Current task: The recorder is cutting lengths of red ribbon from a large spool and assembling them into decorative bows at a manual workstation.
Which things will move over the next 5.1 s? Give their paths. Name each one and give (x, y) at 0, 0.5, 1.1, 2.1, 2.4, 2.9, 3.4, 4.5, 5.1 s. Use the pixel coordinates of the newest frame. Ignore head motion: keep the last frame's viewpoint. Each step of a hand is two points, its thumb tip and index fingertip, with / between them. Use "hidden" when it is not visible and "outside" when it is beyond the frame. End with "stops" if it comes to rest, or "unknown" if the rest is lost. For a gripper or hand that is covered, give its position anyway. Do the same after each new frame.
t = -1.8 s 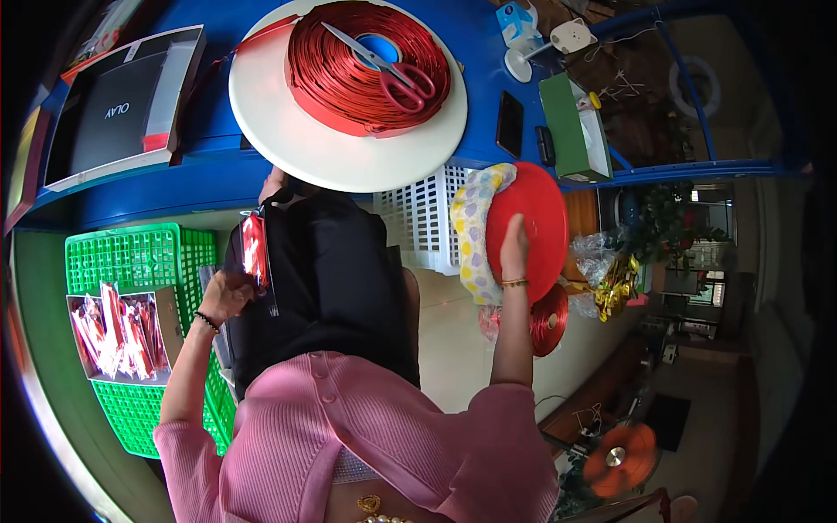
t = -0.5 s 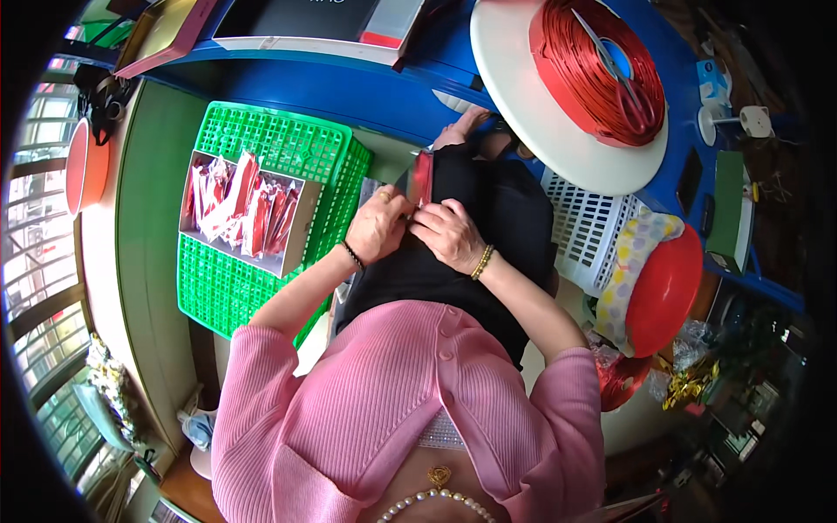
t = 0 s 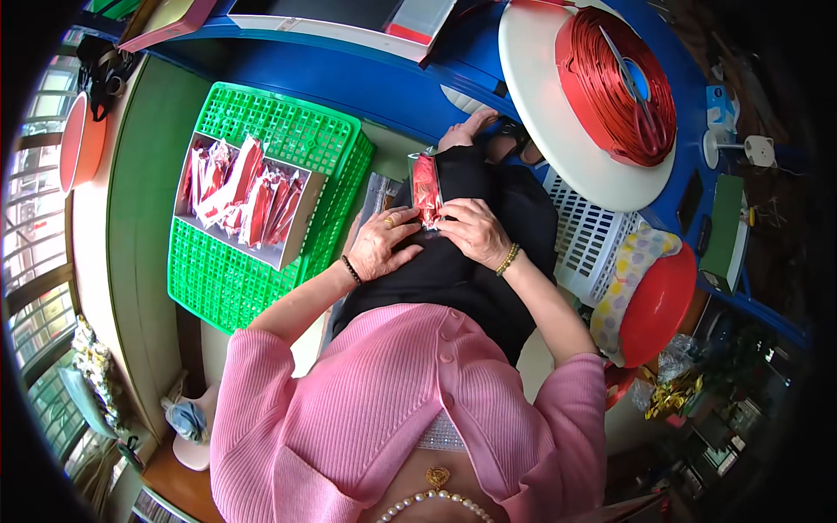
clear packet of folded red ribbon: (425, 190) (449, 207) (456, 209) (445, 198) (222, 153) (225, 160) hidden hidden hidden
red-handled scissors: (636, 94) (636, 94) (636, 94) (636, 94) (636, 94) (633, 92) (665, 134) (604, 71) (615, 74)
length of red ribbon: hidden hidden hidden hidden hidden hidden (534, 5) (467, 95) (469, 69)
left hand: (414, 247)/(418, 228) (424, 252)/(418, 247) (434, 244)/(413, 237) (436, 213)/(427, 211) (221, 179)/(220, 179) (239, 184)/(232, 167) (512, 5)/(510, 7) (456, 128)/(457, 91) (466, 74)/(460, 69)
right hand: (446, 234)/(441, 224) (449, 254)/(449, 251) (446, 244)/(450, 258) (453, 245)/(457, 241) (550, 207)/(550, 204) (639, 135)/(650, 122) (652, 186)/(651, 178) (606, 108)/(629, 97) (619, 111)/(639, 100)

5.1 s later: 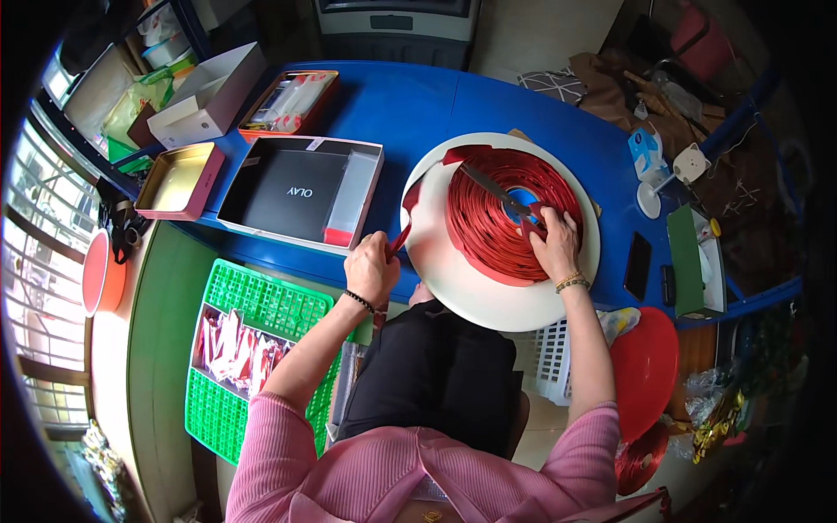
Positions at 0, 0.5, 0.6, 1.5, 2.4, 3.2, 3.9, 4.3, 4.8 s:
red-handled scissors: (511, 203) (510, 197) (511, 198) (514, 197) (502, 233) (469, 323) (420, 309) (421, 311) (501, 214)
length of red ribbon: (391, 250) (391, 298) (392, 297) (346, 349) (398, 264) (388, 283) (380, 284) (380, 286) (371, 277)
left hand: (390, 254)/(384, 251) (396, 304)/(398, 301) (395, 304)/(399, 301) (337, 362)/(341, 365) (400, 269)/(391, 256) (395, 285)/(397, 288) (387, 292)/(388, 294) (385, 295)/(389, 297) (379, 283)/(382, 286)
right hand: (528, 231)/(542, 212) (530, 225)/(542, 206) (530, 225)/(542, 205) (532, 224)/(545, 206) (517, 261)/(531, 241) (481, 344)/(482, 347) (434, 340)/(440, 342) (432, 339)/(439, 343) (519, 251)/(533, 245)

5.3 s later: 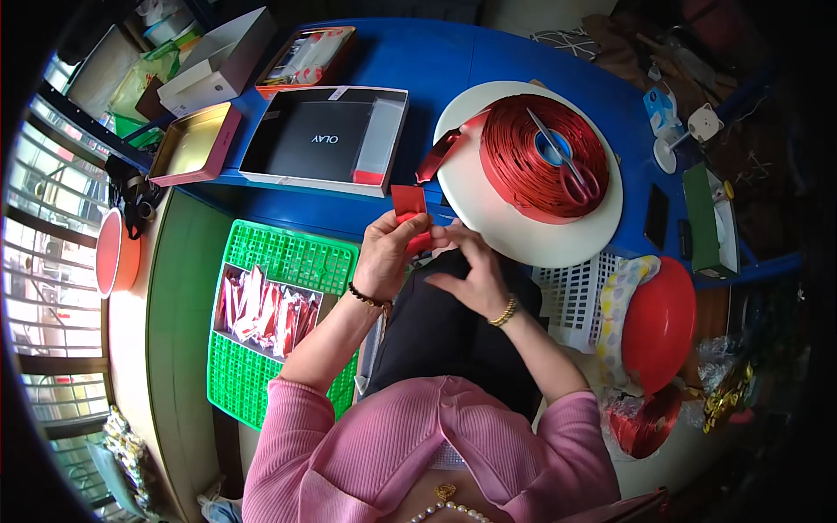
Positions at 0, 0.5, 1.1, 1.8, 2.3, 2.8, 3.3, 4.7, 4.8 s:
length of red ribbon: (412, 220) (422, 239) (413, 213) (370, 195) (391, 208) (348, 190) (311, 148) (411, 213) (390, 196)
left hand: (418, 218)/(426, 217) (410, 218)/(435, 223) (428, 203)/(438, 233) (349, 171)/(386, 188) (406, 198)/(424, 216) (329, 175)/(370, 180) (297, 130)/(336, 146) (420, 212)/(429, 210) (395, 192)/(415, 198)
right hand: (440, 270)/(452, 235) (428, 266)/(435, 262) (444, 271)/(445, 211) (409, 256)/(408, 249) (420, 265)/(420, 194) (415, 256)/(408, 241) (394, 282)/(393, 246) (428, 212)/(427, 188) (419, 243)/(421, 210)

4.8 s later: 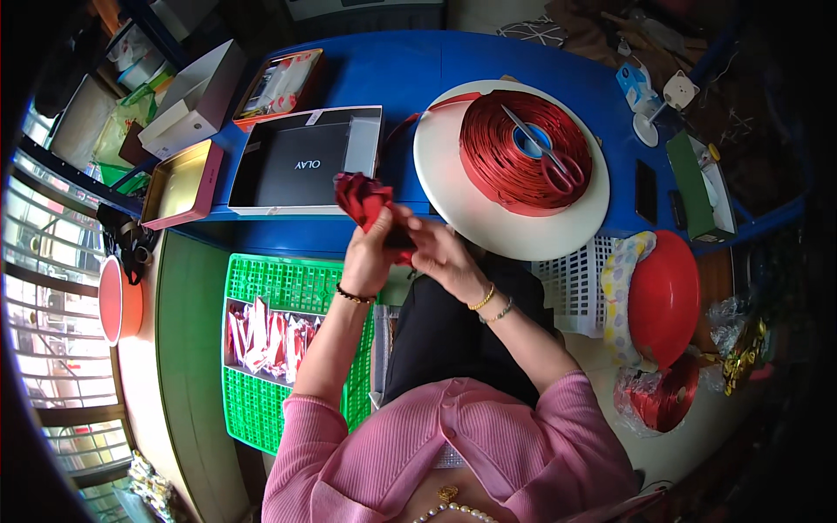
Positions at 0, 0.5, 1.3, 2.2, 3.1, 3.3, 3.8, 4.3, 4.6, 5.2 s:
length of red ribbon: (377, 213) (417, 235) (456, 322) (443, 339) (445, 331) (439, 330) (434, 325) (439, 307) (434, 341) (443, 330)
left hand: (382, 209)/(402, 212) (404, 235)/(440, 238) (465, 325)/(473, 333) (455, 332)/(464, 334) (451, 316)/(457, 308) (446, 316)/(451, 302) (443, 314)/(452, 312) (449, 313)/(434, 279) (440, 326)/(449, 300) (450, 313)/(458, 313)
right hand: (412, 255)/(409, 223) (471, 214)/(437, 224) (450, 301)/(441, 288) (447, 323)/(441, 313) (455, 311)/(452, 307) (452, 319)/(452, 316) (447, 297)/(455, 290) (437, 281)/(441, 276) (445, 308)/(445, 302) (448, 302)/(444, 295)

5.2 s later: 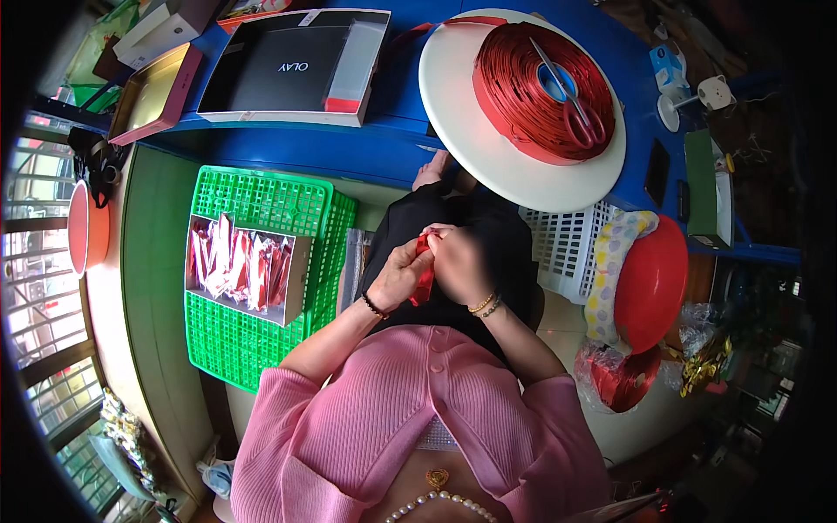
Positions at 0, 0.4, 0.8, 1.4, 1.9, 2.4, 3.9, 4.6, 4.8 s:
length of red ribbon: (424, 268) (410, 239) (410, 225) (412, 226) (393, 191) (413, 176) (437, 209) (432, 221) (432, 222)
small clear plastic bag: hidden hidden hidden hidden hidden hidden (400, 159) (395, 177) (375, 172)
left hand: (433, 250)/(442, 251) (399, 215)/(413, 213) (398, 210)/(410, 205) (386, 192)/(400, 188) (369, 163)/(382, 161) (337, 87)/(325, 89) (405, 185)/(412, 190) (387, 181)/(395, 189) (382, 176)/(390, 183)
right hand: (434, 238)/(429, 229) (425, 259)/(420, 246) (422, 244)/(422, 235) (420, 238)/(429, 238) (401, 210)/(409, 204) (418, 198)/(427, 194) (446, 234)/(455, 233) (441, 247)/(450, 244) (443, 247)/(452, 244)

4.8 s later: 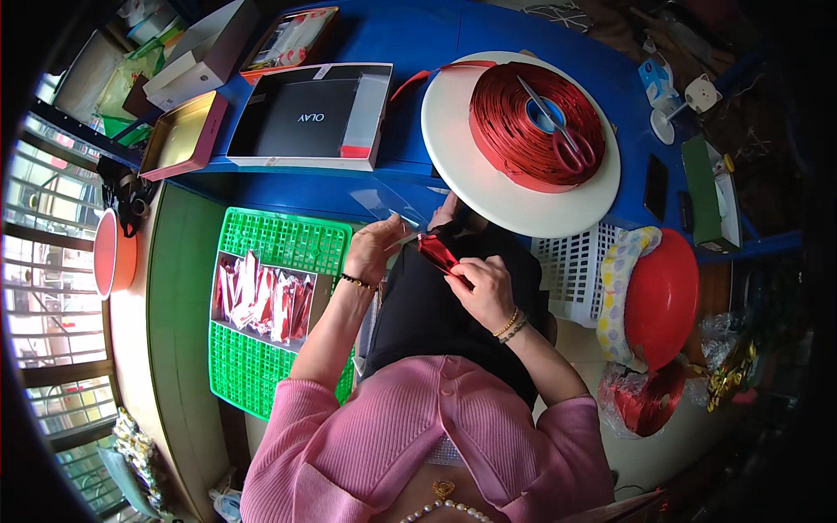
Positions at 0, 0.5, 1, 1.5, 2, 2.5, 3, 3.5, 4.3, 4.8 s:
length of red ribbon: (439, 255) (441, 254) (438, 258) (418, 256) (421, 256) (417, 249) (425, 254) (431, 253) stops
small clear plastic bag: (387, 212) (402, 211) (407, 205) (395, 220) (416, 246) (417, 249) (427, 260) stops
left hand: (394, 216)/(401, 222) (415, 230)/(419, 236) (426, 222)/(436, 217) (407, 221)/(417, 218) (404, 222)/(421, 228) (412, 235)/(430, 239) (416, 229)/(433, 237) (429, 284)/(431, 288) (418, 286)/(421, 287) (420, 286)/(417, 291)
right hand: (451, 278)/(459, 274) (449, 274)/(459, 271) (436, 277)/(444, 268) (445, 281)/(438, 266) (443, 279)/(437, 265) (441, 280)/(436, 264) (459, 282)/(456, 280) (444, 283)/(450, 278) (515, 286)/(524, 287) (619, 305)/(616, 303)

